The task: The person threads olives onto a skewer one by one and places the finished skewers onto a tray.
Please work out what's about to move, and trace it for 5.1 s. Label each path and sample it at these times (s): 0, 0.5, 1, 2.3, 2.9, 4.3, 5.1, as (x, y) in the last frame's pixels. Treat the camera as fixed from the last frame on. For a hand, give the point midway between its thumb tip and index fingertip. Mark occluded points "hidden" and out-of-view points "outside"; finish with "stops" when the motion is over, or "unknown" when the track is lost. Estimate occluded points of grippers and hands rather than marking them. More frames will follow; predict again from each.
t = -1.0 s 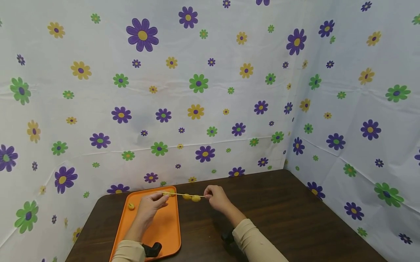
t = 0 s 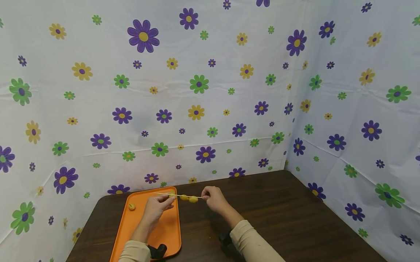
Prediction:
green olive: (172, 196) (174, 196) (174, 193) (182, 196) (182, 196) (181, 198) (180, 200)
green olive: (132, 207) (132, 207) (132, 207) (132, 206) (139, 203) (157, 198) (159, 201)
left hand: (173, 198) (174, 198) (172, 197) (128, 207) (139, 207) (160, 200) (163, 203)

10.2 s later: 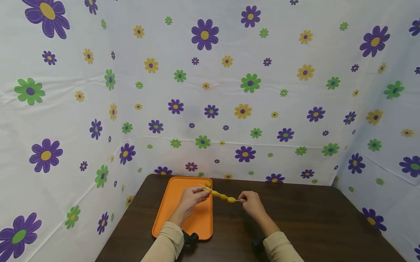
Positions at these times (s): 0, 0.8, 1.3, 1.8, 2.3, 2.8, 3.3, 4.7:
green olive: (205, 189) (198, 185) (199, 187) (202, 190) (204, 191) (204, 192) (205, 193) (207, 194)
left hand: (207, 191) (199, 186) (199, 189) (203, 192) (204, 194) (205, 194) (206, 195) (209, 197)
right hand: (241, 203) (244, 198) (248, 197) (248, 199) (247, 199) stops

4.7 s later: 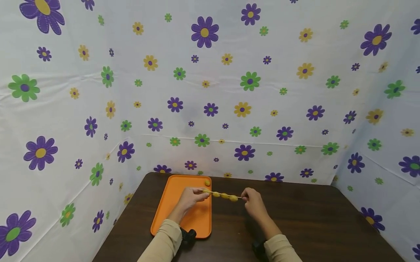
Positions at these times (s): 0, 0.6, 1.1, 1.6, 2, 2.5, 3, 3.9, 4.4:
wooden skewer with olives: (224, 196) (226, 193) (235, 190) (241, 189) (241, 191) (240, 192) (236, 192) (232, 193) (231, 195)
green olive: (216, 194) (218, 191) (227, 187) (233, 187) (233, 188) (232, 190) (228, 190) (224, 192) (223, 193)
green olive: (206, 192) (209, 189) (219, 184) (224, 184) (225, 185) (223, 187) (219, 188) (215, 190) (214, 192)
left hand: (208, 195) (209, 192) (201, 183) (205, 184) (207, 187) (206, 190) (205, 186) (204, 191) (206, 194)
right hand: (244, 201) (245, 198) (254, 196) (260, 197) (260, 198) (259, 198) (254, 198) (251, 198) (250, 198)

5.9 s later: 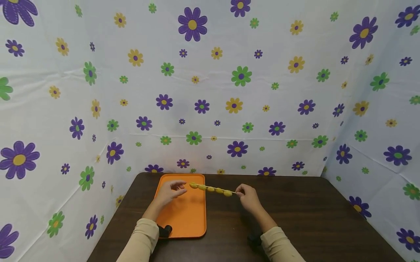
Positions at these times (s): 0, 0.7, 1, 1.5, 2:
wooden skewer with olives: (219, 191) (195, 186) (193, 189) (185, 196) (180, 198)
green olive: (211, 189) (190, 185) (188, 186) (184, 191) (181, 193)
green olive: (202, 187) (185, 183) (183, 184) (183, 186) (181, 188)
green olive: (194, 186) (179, 181) (178, 181) (181, 181) (181, 182)
left hand: (184, 188) (165, 192) (163, 192) stops
right hand: (237, 195) (211, 194) (206, 199) (189, 211) (175, 217)

